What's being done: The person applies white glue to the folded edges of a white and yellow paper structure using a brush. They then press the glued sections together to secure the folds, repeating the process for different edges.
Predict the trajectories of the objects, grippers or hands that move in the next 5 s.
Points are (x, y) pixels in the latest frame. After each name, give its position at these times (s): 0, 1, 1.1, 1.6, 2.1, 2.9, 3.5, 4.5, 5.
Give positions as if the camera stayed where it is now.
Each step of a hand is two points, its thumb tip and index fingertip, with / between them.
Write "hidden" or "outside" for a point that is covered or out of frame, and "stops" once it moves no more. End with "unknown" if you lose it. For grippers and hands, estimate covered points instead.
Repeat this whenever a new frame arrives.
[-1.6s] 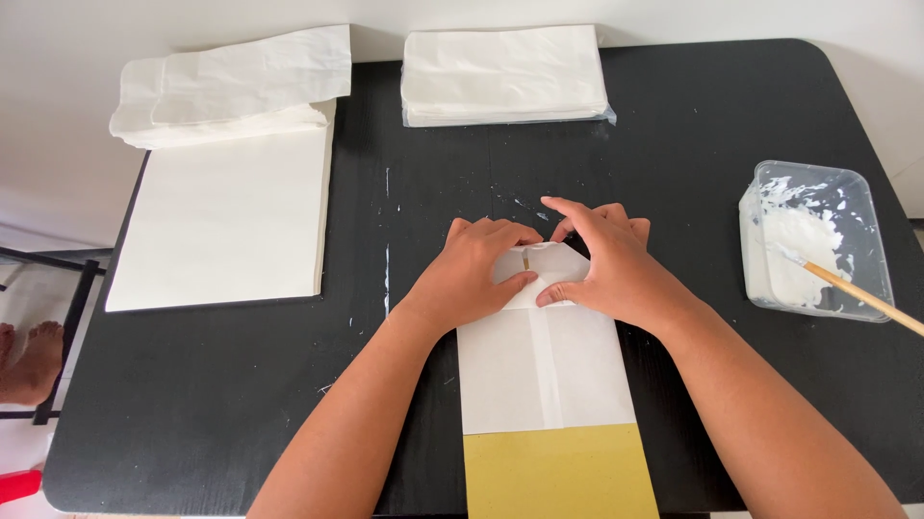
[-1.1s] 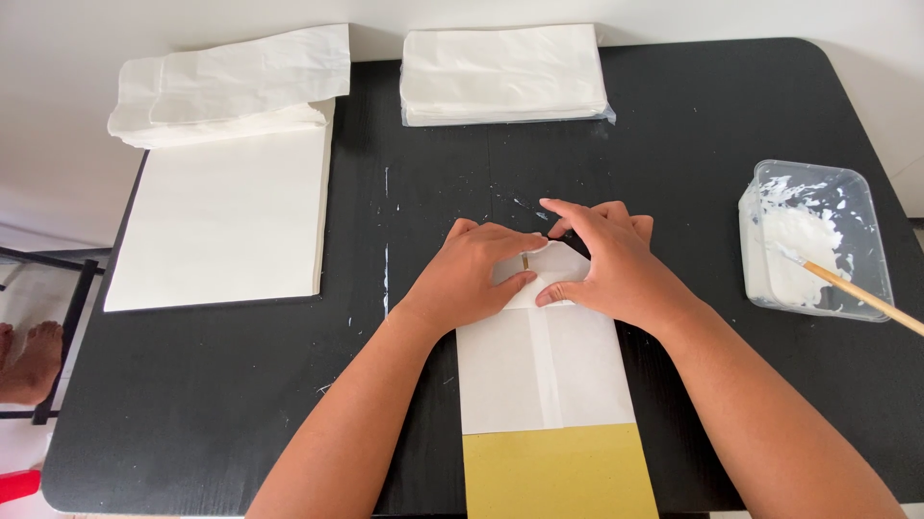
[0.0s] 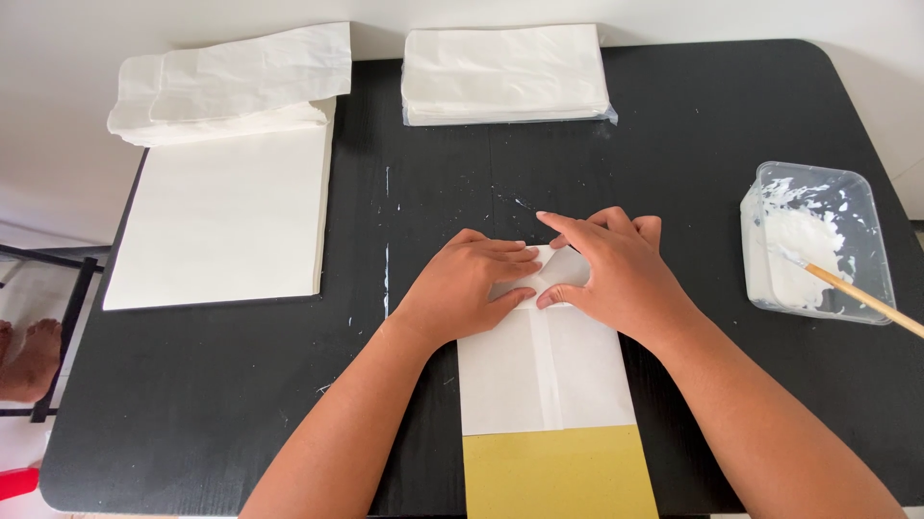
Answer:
left hand: (532, 294)/(540, 266) (532, 294)/(536, 269) (532, 294)/(536, 270) (530, 293)/(535, 272) (516, 288)/(516, 267) (494, 283)/(479, 255) (507, 314)/(507, 232) (517, 302)/(530, 241) (516, 300)/(529, 240)
right hand: (540, 299)/(540, 223) (544, 297)/(553, 265) (544, 296)/(556, 267) (550, 291)/(562, 264) (549, 292)/(550, 261) (542, 295)/(532, 286) (541, 294)/(530, 282) (555, 275)/(555, 251) (546, 288)/(546, 264)

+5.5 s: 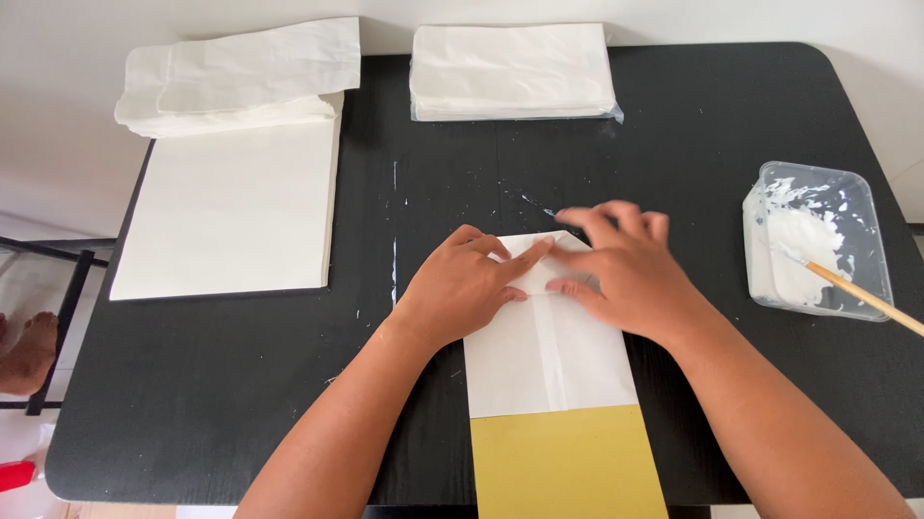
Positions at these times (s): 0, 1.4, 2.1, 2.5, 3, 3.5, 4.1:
white paper bag: (546, 326) (546, 320) (548, 311) (550, 311) (553, 309) (551, 310) (543, 306)
left hand: (525, 296)/(538, 249) (516, 281)/(513, 225) (515, 278)/(522, 230) (452, 192)/(508, 184) (514, 237)/(555, 216) (528, 285)/(529, 238) (519, 279)/(503, 234)
right hand: (555, 282)/(555, 256) (552, 278)/(542, 266) (557, 266)/(547, 254) (563, 246)/(556, 234) (559, 248)/(561, 238) (571, 244)/(572, 253) (550, 275)/(542, 246)

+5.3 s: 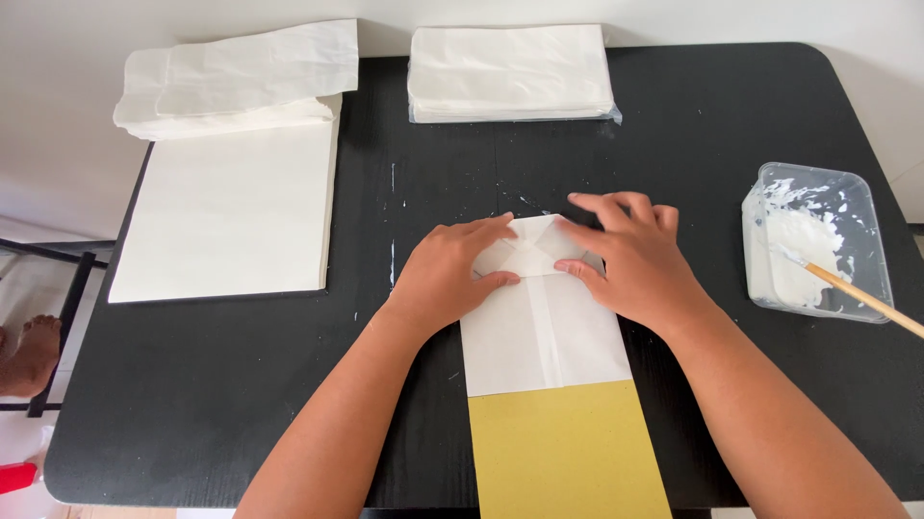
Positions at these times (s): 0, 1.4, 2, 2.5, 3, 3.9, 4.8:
white paper bag: (540, 304) (541, 308) (543, 324) (555, 331) (601, 245) (618, 113) (783, 85)
yellow and brown cardboard template: (564, 454) (571, 458) (564, 469) (567, 483) (524, 438) (352, 100) (364, 73)
left hand: (518, 278)/(518, 237) (503, 233)/(506, 203) (503, 246)/(507, 210) (521, 245)/(514, 204) (474, 212)/(492, 168) (370, 178)/(409, 144) (298, 154)/(341, 126)
right hand: (563, 265)/(550, 232) (551, 237)/(546, 215) (546, 265)/(557, 225) (567, 237)/(567, 199) (685, 171)/(695, 132) (762, 139)/(767, 136) (904, 120)/outside

